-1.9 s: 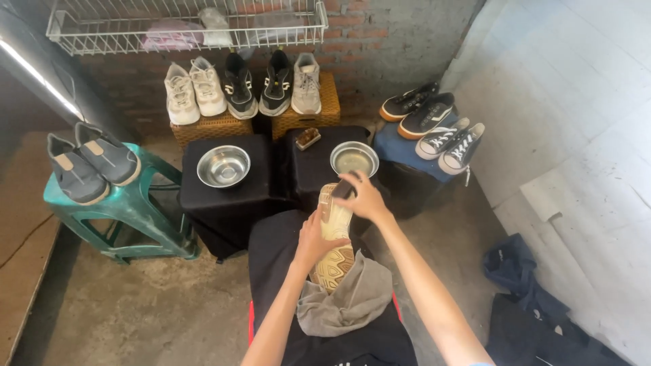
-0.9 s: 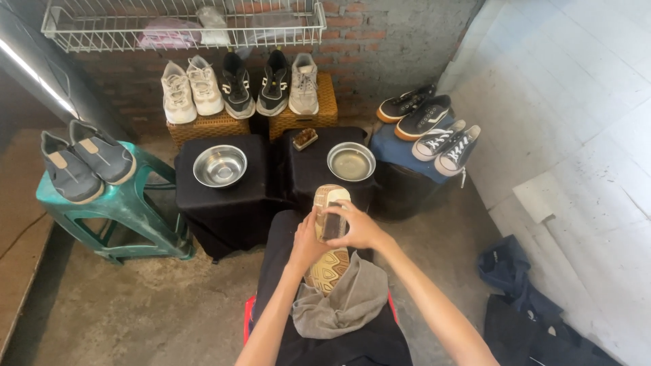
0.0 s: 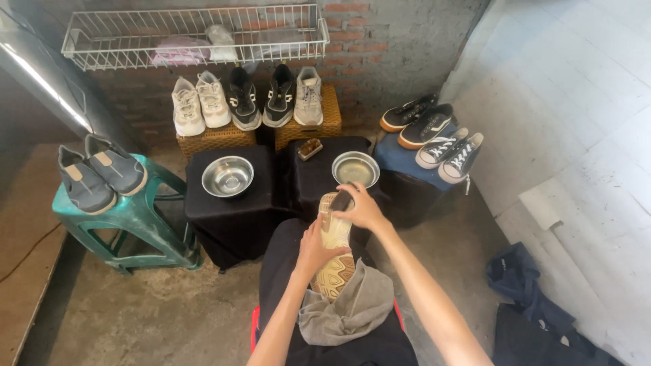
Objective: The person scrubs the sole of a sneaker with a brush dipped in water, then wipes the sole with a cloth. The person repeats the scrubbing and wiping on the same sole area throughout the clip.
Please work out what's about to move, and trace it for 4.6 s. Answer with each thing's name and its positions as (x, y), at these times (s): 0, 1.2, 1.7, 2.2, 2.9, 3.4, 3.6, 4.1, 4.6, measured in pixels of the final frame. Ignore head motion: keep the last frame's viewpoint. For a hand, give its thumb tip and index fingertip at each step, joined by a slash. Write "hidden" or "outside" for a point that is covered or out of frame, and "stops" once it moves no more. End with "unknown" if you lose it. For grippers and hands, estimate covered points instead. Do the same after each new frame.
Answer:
dark scrubbing brush: (342, 200) (336, 217) (346, 206) (343, 202) (339, 217) (337, 205) (331, 219) (345, 223) (357, 209)
left hand: (353, 253)/(320, 214) (351, 252)/(318, 213) (352, 253)/(322, 214) (353, 253)/(322, 213) (355, 253)/(314, 211) (354, 253)/(308, 209) (354, 253)/(306, 210) (355, 254)/(326, 212) (355, 254)/(325, 213)
right hand: (331, 217)/(337, 188) (329, 234)/(328, 204) (337, 221)/(340, 195) (331, 217)/(339, 191) (330, 234)/(333, 202) (328, 222)/(333, 191) (325, 241)/(322, 206) (342, 247)/(337, 214) (345, 228)/(349, 198)

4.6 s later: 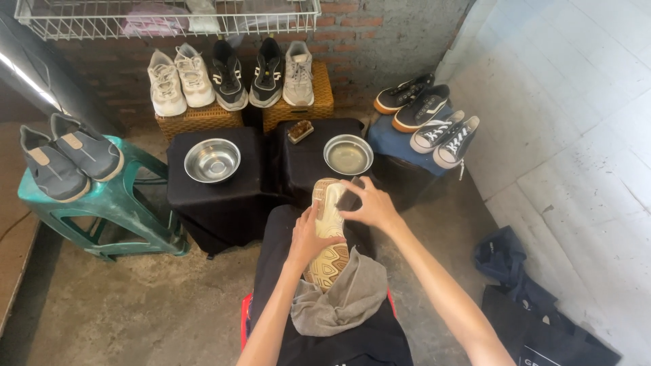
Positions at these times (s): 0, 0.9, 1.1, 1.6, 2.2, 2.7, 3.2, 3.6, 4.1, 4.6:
dark scrubbing brush: (350, 197) (339, 216) (350, 191) (344, 213) (339, 198) (341, 196) (345, 190) (345, 214) (338, 213) (332, 189)
right hand: (337, 217)/(341, 185) (331, 244)/(326, 210) (338, 210)/(342, 180) (332, 238)/(334, 208) (327, 219)/(333, 193) (330, 219)/(334, 192) (334, 210)/(337, 184) (335, 237)/(335, 206) (328, 235)/(329, 204) (318, 202)/(324, 178)

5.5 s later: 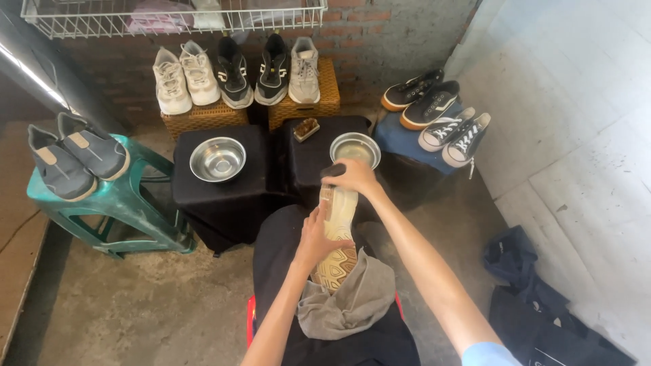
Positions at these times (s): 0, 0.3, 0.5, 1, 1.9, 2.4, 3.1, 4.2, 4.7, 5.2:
dark scrubbing brush: (335, 171) (339, 170) (349, 167) (339, 172) (329, 177) (340, 168) (336, 180) (338, 215) (325, 153) (313, 163)
left hand: (356, 248)/(322, 201) (357, 248)/(323, 200) (356, 247)/(323, 200) (355, 248)/(322, 200) (355, 246)/(322, 199) (356, 247)/(323, 201) (356, 246)/(312, 197) (354, 246)/(307, 197) stops
right hand: (318, 181)/(331, 165) (320, 179)/(337, 166) (335, 173)/(355, 165) (321, 179)/(333, 167) (313, 183)/(319, 165) (324, 173)/(341, 162) (326, 199)/(328, 166) (336, 239)/(326, 197) (319, 175)/(330, 134) (311, 183)/(319, 146)

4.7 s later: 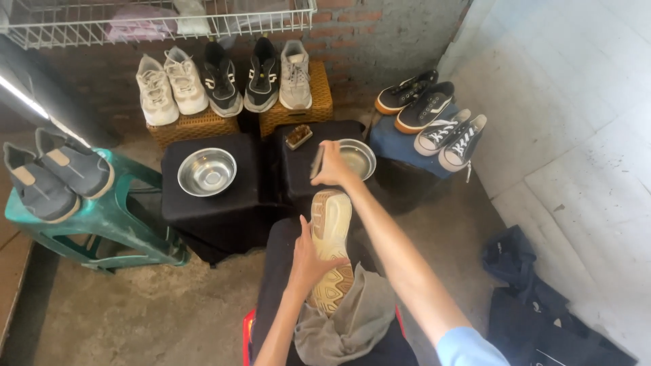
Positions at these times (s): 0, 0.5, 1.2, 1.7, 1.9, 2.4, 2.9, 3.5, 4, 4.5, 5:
dark scrubbing brush: (316, 165) (305, 173) stops
grey cloth: (349, 322) (349, 322) (353, 311) (325, 198) (330, 202) (349, 218) (340, 238) (349, 203) (365, 257) (367, 271) (341, 221)
left hand: (352, 265)/(299, 217) (345, 259)/(296, 216) (348, 261)/(299, 216) (351, 269)/(296, 216) (351, 270)/(294, 216) (353, 268)/(304, 213) (344, 264)/(300, 211) (352, 271)/(306, 214) (346, 264)/(312, 207) (349, 267)/(310, 207) (346, 265)/(305, 210)
right hand: (311, 189)/(321, 145) (303, 195)/(310, 156) (327, 355)/(318, 338) (314, 212)/(316, 194) (314, 218)/(315, 203) (342, 215)/(345, 201) (327, 261)/(327, 250) (332, 213)/(336, 200) (345, 256)/(338, 246) (347, 272)/(340, 271) (328, 238)/(323, 220)

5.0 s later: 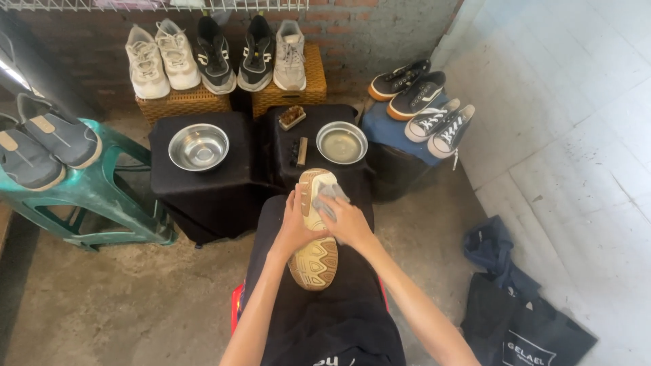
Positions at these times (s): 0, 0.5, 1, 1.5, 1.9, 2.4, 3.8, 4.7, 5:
grey cloth: (332, 200) (346, 197) (328, 184) (332, 173) (347, 201) (344, 206) (353, 177) (338, 197) (362, 203)
left hand: (336, 238)/(297, 185) (342, 245)/(295, 183) (345, 244)/(296, 182) (349, 245)/(300, 182) (348, 243)/(301, 181) (346, 241)/(300, 180) (349, 248)/(309, 182) (345, 242)/(299, 181) (346, 242)/(302, 182)
right hand: (318, 213)/(314, 196) (329, 176)/(330, 165) (316, 195)/(320, 186) (312, 182)/(312, 173) (325, 181)/(323, 174) (325, 199)/(320, 196) (334, 176)/(333, 173) (336, 207)/(323, 201) (347, 168)/(345, 160)

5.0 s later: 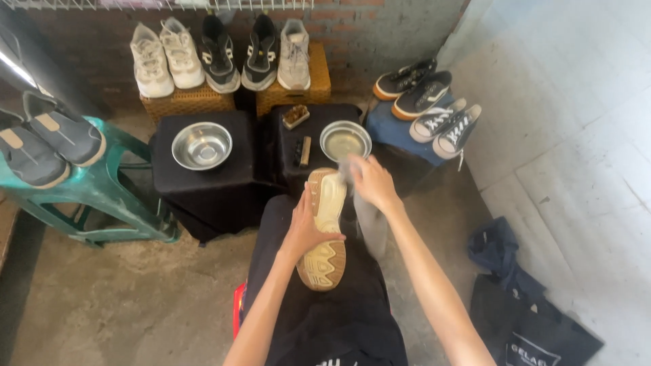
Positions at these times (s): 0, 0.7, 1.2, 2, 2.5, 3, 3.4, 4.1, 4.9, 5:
grey cloth: (366, 203) (355, 231) (339, 195) (334, 208) (322, 176) (351, 229) (337, 178) (352, 189) (361, 218) (350, 197)
right hand: (351, 168)/(349, 160) (344, 218)/(334, 213) (324, 195)/(328, 184) (325, 220)/(319, 209) (310, 180)/(313, 169) (329, 231)/(323, 227) (330, 187)/(329, 170) (339, 173)/(335, 159) (345, 191)/(342, 182) (335, 176)/(336, 162)

